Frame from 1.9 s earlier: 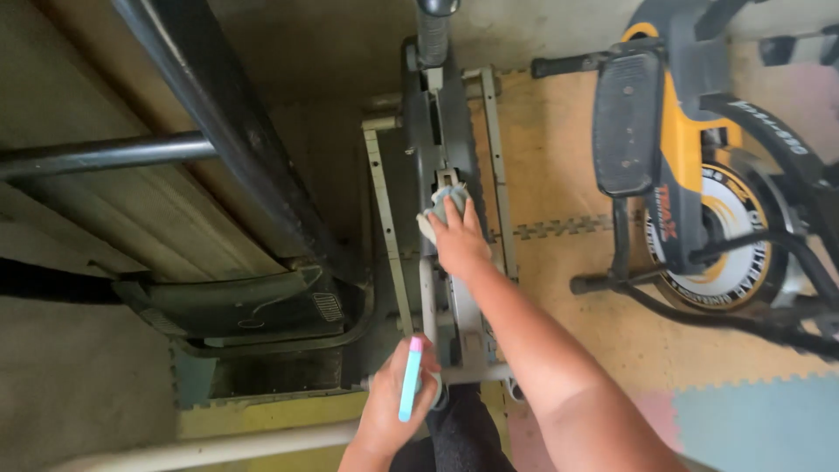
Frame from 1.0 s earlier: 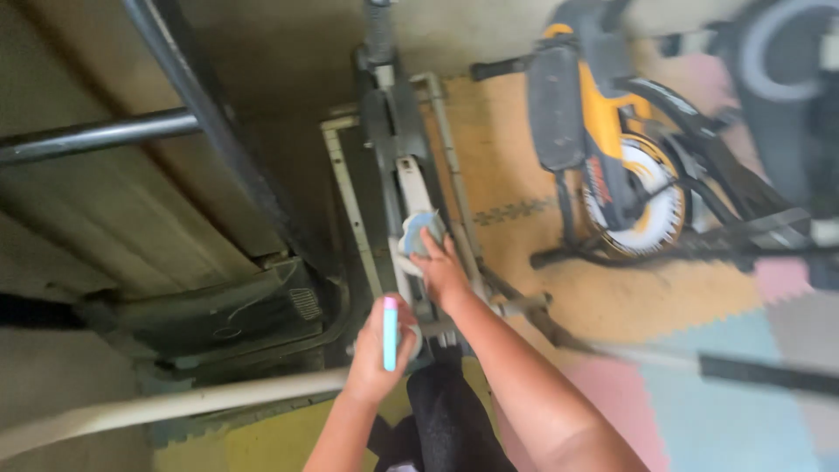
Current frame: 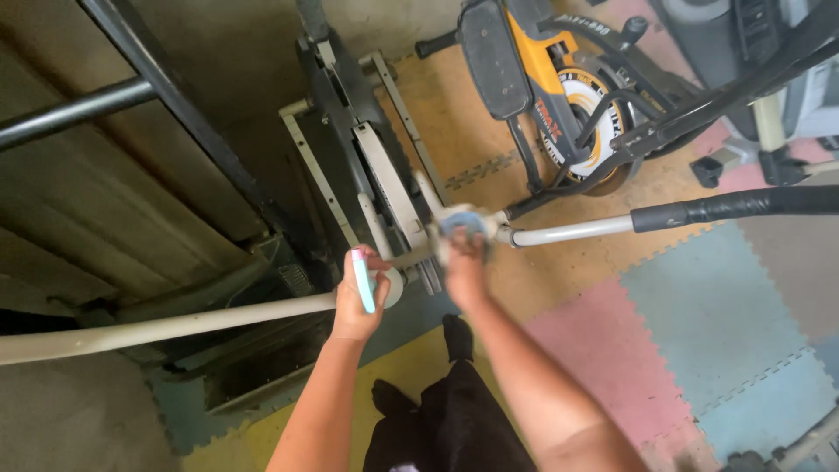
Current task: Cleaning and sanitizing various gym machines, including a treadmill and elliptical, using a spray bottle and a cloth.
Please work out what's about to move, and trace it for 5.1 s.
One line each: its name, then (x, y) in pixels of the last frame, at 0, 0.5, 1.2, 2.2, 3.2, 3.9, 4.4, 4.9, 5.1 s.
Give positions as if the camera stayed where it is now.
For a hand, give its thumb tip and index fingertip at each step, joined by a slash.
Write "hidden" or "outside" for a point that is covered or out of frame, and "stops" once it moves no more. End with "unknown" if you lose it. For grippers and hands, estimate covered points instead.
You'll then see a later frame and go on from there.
spray bottle with blue and pink nozzle: (374, 285) (369, 297) (372, 315) (369, 318) (353, 333) (381, 321) (434, 357) (519, 363) (578, 363)
blue and cream cleaning cloth: (460, 229) (441, 222) (393, 245) (444, 229) (411, 296) (411, 261) (496, 312) (616, 345) (677, 334)
left hand: (382, 278)/(371, 253) (374, 285)/(361, 265) (379, 306)/(368, 280) (380, 319)/(378, 287) (363, 330)/(358, 294) (388, 329)/(389, 290) (463, 357)/(467, 330) (560, 361)/(585, 330) (619, 353)/(641, 320)
right hand: (452, 254)/(446, 235) (450, 254)/(433, 232) (397, 272)/(374, 257) (443, 254)/(425, 234) (427, 264)/(409, 263) (433, 261)/(417, 258) (530, 321)/(506, 298) (619, 362)/(612, 329) (682, 345)/(675, 305)

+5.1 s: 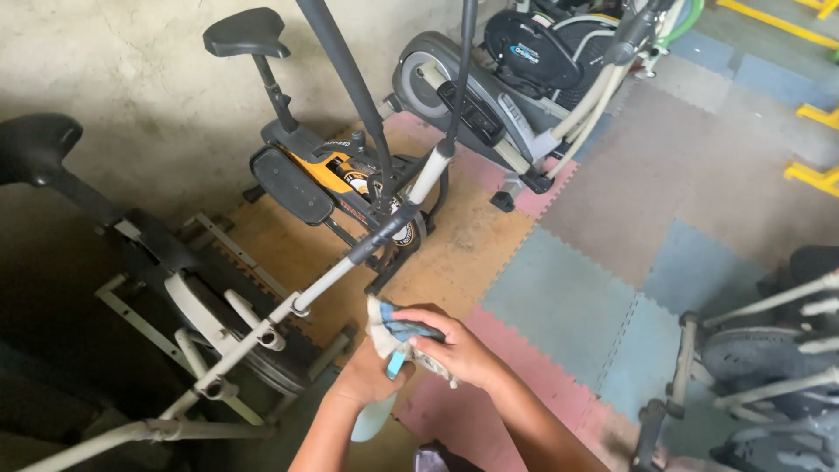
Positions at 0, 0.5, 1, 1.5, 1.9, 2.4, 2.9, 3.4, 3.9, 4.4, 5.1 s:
spray bottle with blue and pink nozzle: (381, 395) (360, 312) (294, 164) (311, 87) (317, 88) (323, 96) (327, 94) (316, 111) (314, 72) (337, 112) (325, 188)
blue and cream cleaning cloth: (404, 337) (354, 227) (324, 11) outside outside outside outside (358, 64) (312, 55) (380, 181) (413, 241)
left hand: (408, 369)/(411, 336) (383, 277)/(376, 241) (300, 133)/(295, 107) (305, 49)/(281, 13) (316, 39)/(282, 18) (322, 49)/(288, 33) (328, 41)/(297, 25) (310, 62)/(300, 62) (300, 25)/(274, 4) (328, 72)/(296, 64) (304, 168)/(288, 161)
right hand: (410, 343)/(393, 318) (376, 252)/(350, 219) (335, 43)/outside outside outside outside outside (366, 76)/(355, 15) (324, 90)/(313, 43) (371, 179)/(366, 163) (398, 236)/(396, 229)

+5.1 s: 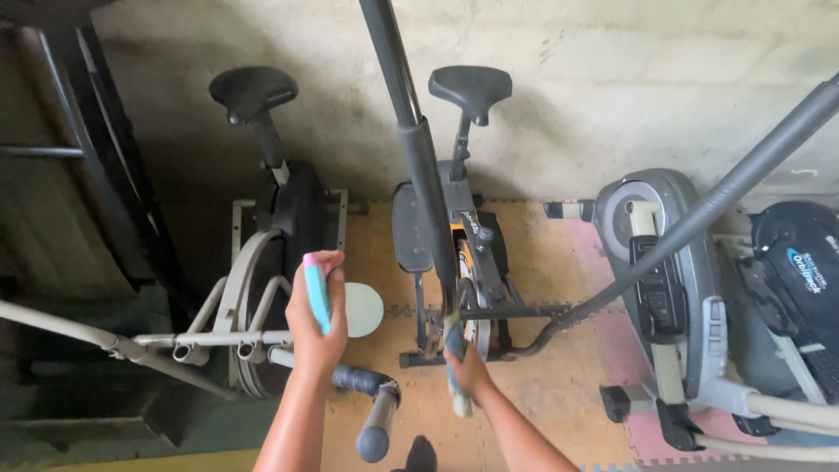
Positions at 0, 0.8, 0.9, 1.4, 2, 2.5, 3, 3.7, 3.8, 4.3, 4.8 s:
spray bottle with blue and pink nozzle: (338, 303) outside outside outside (447, 379) (442, 361) (470, 319) (478, 326) (477, 329) (481, 322) (484, 323)
blue and cream cleaning cloth: (456, 363) (371, 427) (383, 442) (445, 424) (489, 290) (444, 316) (475, 281) (444, 313) (451, 311) (498, 291) (492, 270)
left hand: (337, 270)/(331, 253) outside/(289, 450) outside outside/(424, 461) (454, 364)/(450, 346) (449, 361)/(453, 335) (480, 323)/(484, 297) (484, 327)/(484, 303) (484, 325)/(483, 301) (488, 324)/(486, 299) (490, 321)/(487, 296)
right hand: (445, 347)/(455, 336) (395, 425)/(380, 416) (406, 437)/(385, 428) (456, 448)/(450, 435) (509, 277)/(482, 279) (443, 317)/(444, 290) (475, 306)/(465, 274) (456, 319)/(451, 309) (463, 319)/(451, 304) (527, 317)/(508, 291) (482, 288)/(479, 270)

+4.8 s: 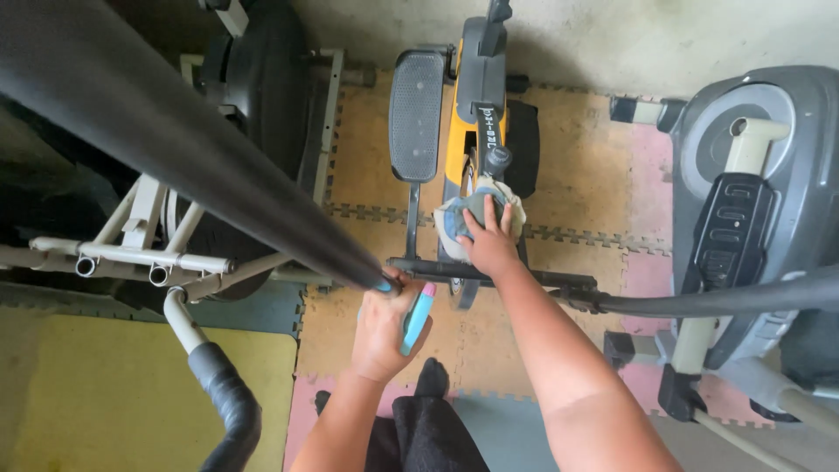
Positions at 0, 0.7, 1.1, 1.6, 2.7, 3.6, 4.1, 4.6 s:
spray bottle with blue and pink nozzle: (413, 321) (422, 320) (436, 358) (469, 362) (461, 334) (480, 395) (599, 388) (582, 360)
blue and cream cleaning cloth: (478, 216) (491, 302) (550, 356) (539, 283) (518, 270) (580, 366) (835, 239) (585, 290)
left hand: (424, 318)/(427, 284) (430, 318)/(436, 287) (445, 347)/(451, 318) (483, 357)/(484, 332) (475, 341)/(473, 304) (486, 411)/(496, 370) (618, 393)/(628, 348) (592, 361)/(593, 323)
right hand: (459, 239)/(463, 213) (493, 327)/(490, 312) (563, 355)/(553, 346) (531, 310)/(541, 288) (502, 287)/(498, 269) (606, 370)/(602, 349) (799, 236)/outside (572, 295)/(577, 282)

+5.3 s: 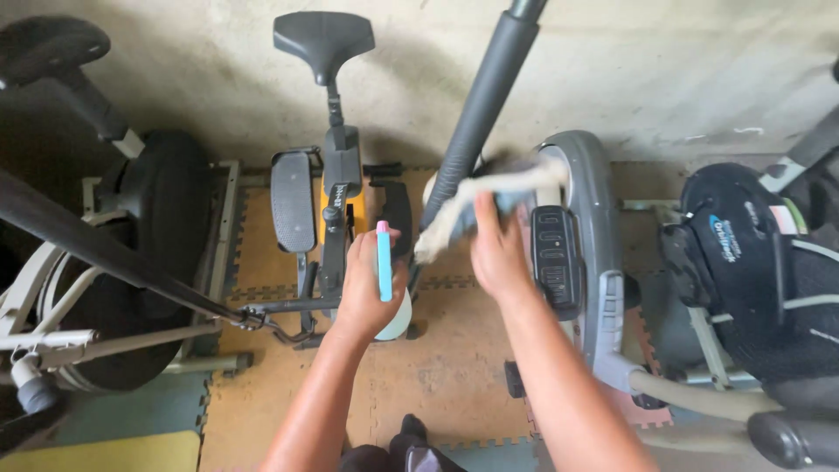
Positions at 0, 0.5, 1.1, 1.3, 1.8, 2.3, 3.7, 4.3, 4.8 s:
spray bottle with blue and pink nozzle: (388, 285) (379, 278) (394, 274) (399, 275) (393, 246) (404, 241) (375, 355) (357, 396) (359, 386)
blue and cream cleaning cloth: (482, 203) (461, 150) (458, 198) (496, 92) outside outside (446, 288) (389, 344) (459, 348)
left hand: (396, 266)/(393, 233) (397, 253)/(396, 232) (413, 252)/(409, 226) (427, 245)/(418, 225) (430, 234)/(416, 204) (433, 240)/(418, 200) (401, 335)/(402, 316) (375, 408)/(384, 376) (370, 388)/(371, 354)
right hand: (483, 190)/(476, 176) (438, 142)/(466, 127) (444, 192)/(474, 172) (460, 93)/(541, 65) outside outside (430, 290)/(456, 287) (389, 347)/(388, 348) (467, 318)/(459, 319)

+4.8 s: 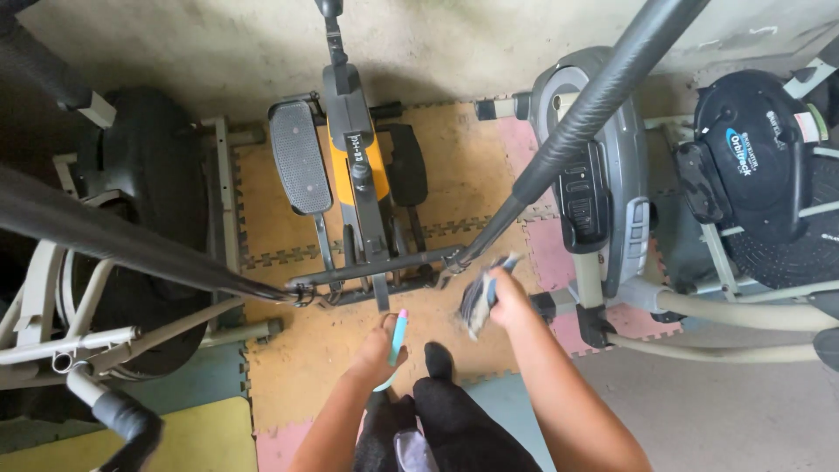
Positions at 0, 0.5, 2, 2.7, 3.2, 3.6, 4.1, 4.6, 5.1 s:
spray bottle with blue and pink nozzle: (393, 350) (400, 343) (393, 388) (409, 355) (408, 365) (410, 384) (401, 422) (394, 440) (403, 468)
blue and cream cleaning cloth: (481, 298) (450, 264) (442, 264) (441, 285) (444, 286) (440, 265) (418, 366) (421, 388) (441, 423)
left hand: (404, 350)/(400, 318) (410, 346)/(397, 315) (405, 391)/(391, 363) (418, 357)/(407, 336) (420, 368)/(409, 342) (421, 390)/(409, 360) (425, 423)/(408, 389) (417, 443)/(410, 404) (424, 469)/(441, 431)
right hand: (486, 268)/(477, 270) (448, 234)/(443, 244) (448, 291)/(435, 275) (429, 297)/(428, 287) (432, 293)/(429, 284) (431, 286)/(427, 275) (438, 361)/(419, 357) (443, 389)/(426, 375) (434, 456)/(438, 405)

